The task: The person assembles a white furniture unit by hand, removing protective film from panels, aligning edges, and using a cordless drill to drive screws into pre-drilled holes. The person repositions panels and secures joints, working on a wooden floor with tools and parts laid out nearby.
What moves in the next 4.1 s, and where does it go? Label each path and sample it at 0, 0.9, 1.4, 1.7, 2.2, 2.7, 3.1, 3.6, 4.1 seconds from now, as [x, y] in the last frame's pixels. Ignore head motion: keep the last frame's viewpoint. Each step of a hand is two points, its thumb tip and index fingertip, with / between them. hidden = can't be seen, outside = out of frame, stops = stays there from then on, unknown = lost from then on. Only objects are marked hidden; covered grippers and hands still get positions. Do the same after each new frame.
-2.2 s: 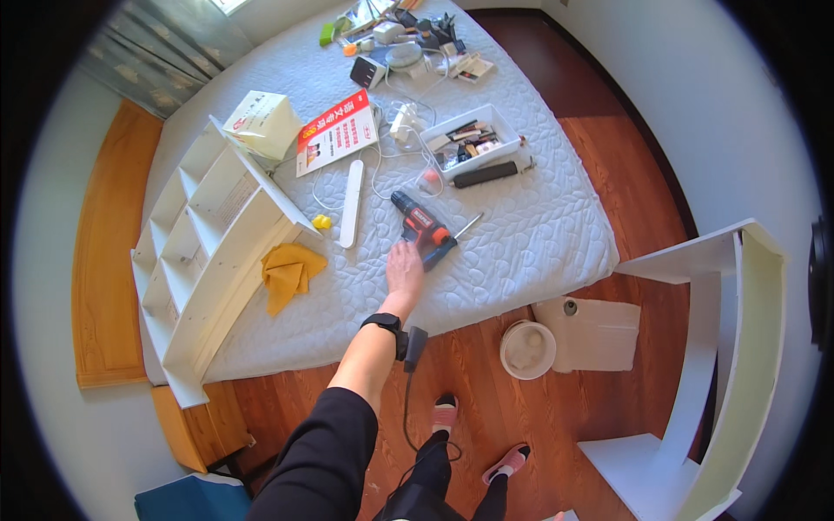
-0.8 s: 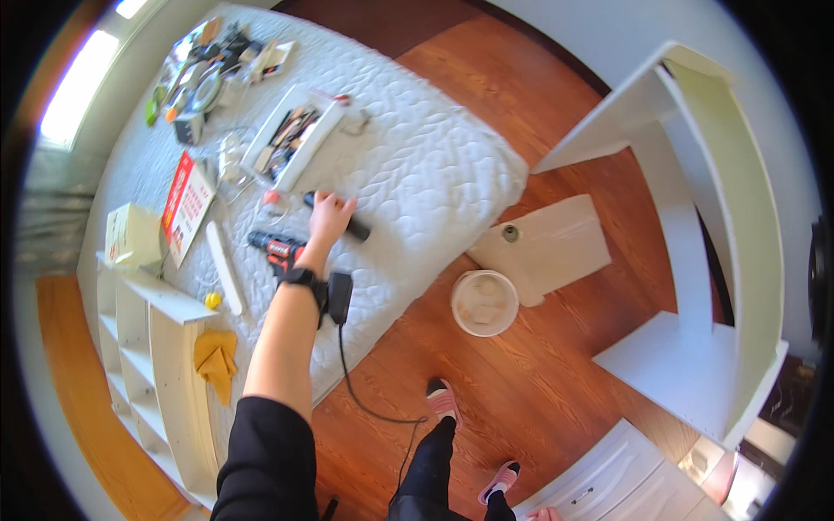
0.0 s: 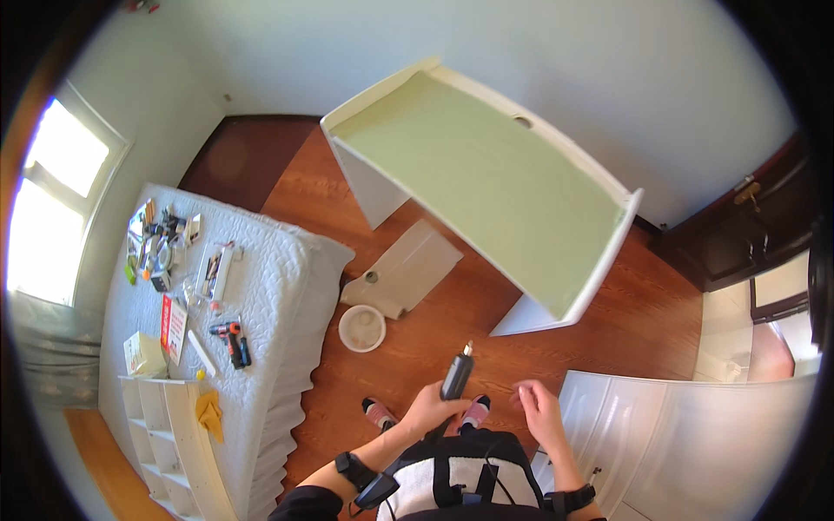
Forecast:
black electric screwdriver: [457, 376] [539, 332] [480, 321] [453, 327] [475, 334] [513, 324] stops
left hand: [469, 403]/[461, 404] [545, 317]/[541, 327] [482, 310]/[481, 314] [446, 313]/[450, 316] [488, 317]/[482, 323] [530, 318]/[506, 323] [524, 319]/[500, 322] [524, 326]/[497, 327] [529, 326]/[499, 328]
right hand: [523, 387]/[519, 387] [573, 302]/[563, 315] [523, 280]/[510, 297] [491, 282]/[482, 298] [416, 266]/[415, 267] [424, 273]/[437, 255] [426, 274]/[438, 257] [429, 276]/[442, 262] [431, 278]/[443, 264]

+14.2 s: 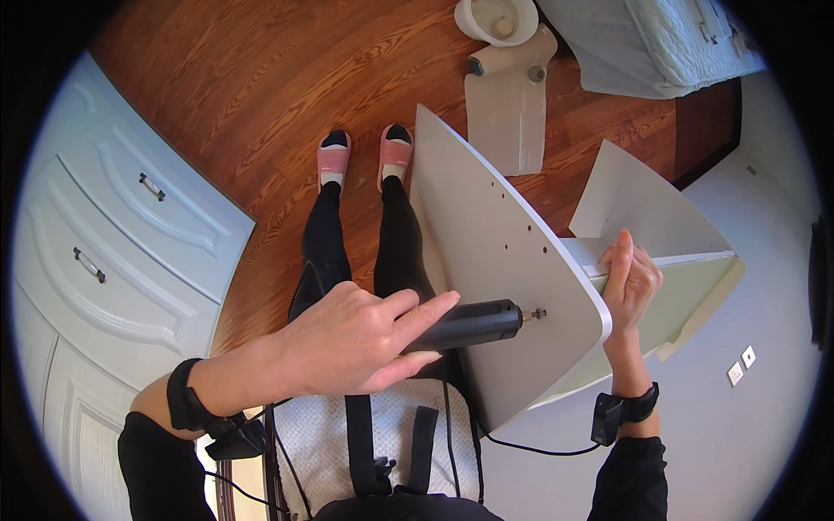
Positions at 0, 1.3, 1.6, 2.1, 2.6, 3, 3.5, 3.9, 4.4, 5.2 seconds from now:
black electric screwdriver: [450, 327] [445, 324] [440, 302] [476, 389] [468, 388] [470, 388] [467, 391] [460, 395] [450, 398] [439, 407]
left hand: [423, 360]/[444, 293] [424, 359]/[445, 285] [420, 340]/[437, 277] [466, 408]/[471, 379] [466, 402]/[466, 377] [468, 401]/[464, 384] [464, 406]/[462, 384] [456, 410]/[459, 383] [446, 414]/[448, 389] [431, 423]/[436, 397]
right hand: [625, 234]/[608, 268] [616, 228]/[603, 261] [656, 264]/[657, 248] [556, 369]/[563, 359] [531, 379]/[524, 361] [537, 403]/[549, 387] [525, 399]/[531, 386] [520, 402]/[528, 392] [513, 407]/[520, 396] [505, 419]/[512, 406]

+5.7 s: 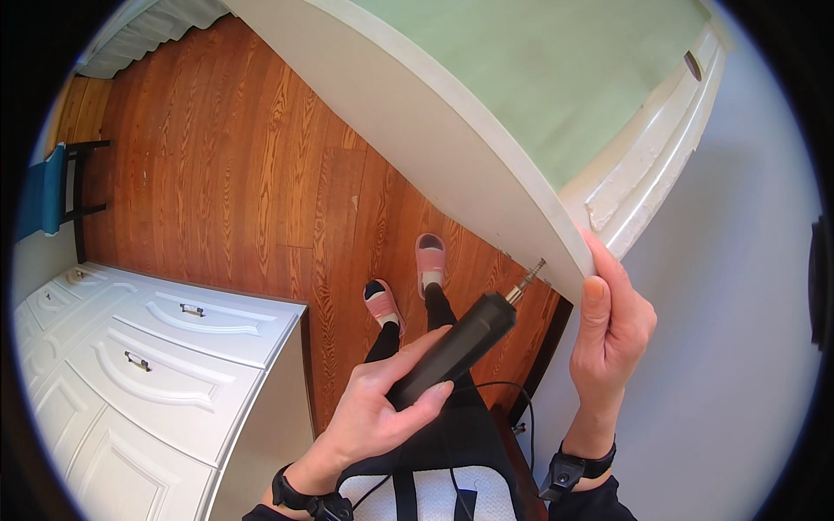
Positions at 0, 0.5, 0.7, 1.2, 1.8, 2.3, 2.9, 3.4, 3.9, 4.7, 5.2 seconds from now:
black electric screwdriver: [453, 352] [442, 364] [445, 367] [442, 374] [435, 369] [437, 364] [439, 362] stops
left hand: [446, 392]/[442, 336] [428, 409]/[436, 341] [431, 421]/[437, 346] [429, 434]/[435, 350] [426, 410]/[435, 346] [428, 404]/[436, 340] [432, 402]/[439, 340] [432, 402]/[441, 339] [435, 401]/[443, 337] stops
right hand: [585, 270]/[576, 231] [592, 284]/[573, 236] [590, 285]/[575, 238] [582, 292]/[571, 247] [579, 304]/[567, 251] [581, 304]/[565, 251] [581, 309]/[568, 253] [580, 314]/[567, 258] [574, 313]/[564, 263] [577, 315]/[563, 266] [568, 316]/[560, 278]

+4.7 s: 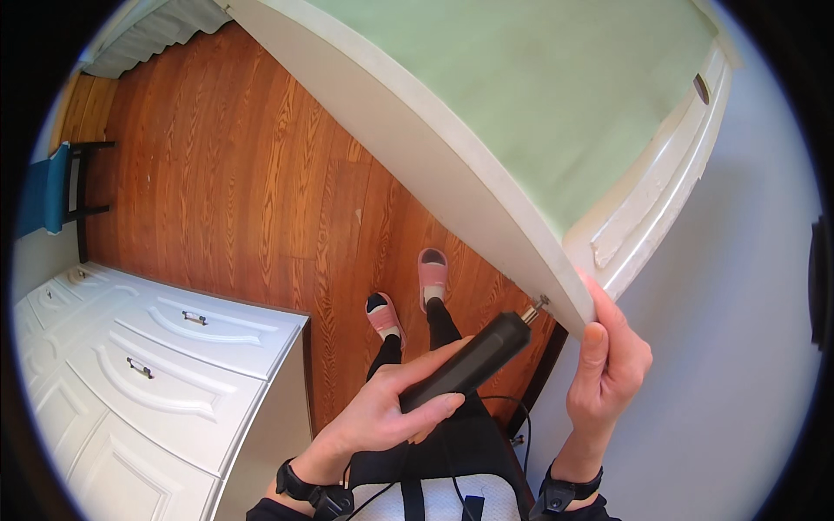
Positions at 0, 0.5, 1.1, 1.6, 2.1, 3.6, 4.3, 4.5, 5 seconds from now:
black electric screwdriver: [465, 365] [466, 365] [467, 374] [351, 394] [146, 439] hidden hidden hidden [168, 60]
left hand: [458, 403]/[467, 346] [461, 400]/[468, 342] [462, 400]/[474, 350] [345, 426]/[330, 377] [189, 481]/[142, 439] unknown
right hand: [597, 315]/[581, 272] [588, 317]/[578, 283] [588, 318]/[577, 282] [599, 283]/[609, 259] [525, 239]/[520, 233] [476, 159]/[433, 190] [239, 15]/[226, 36] outside [336, 67]/[334, 83]

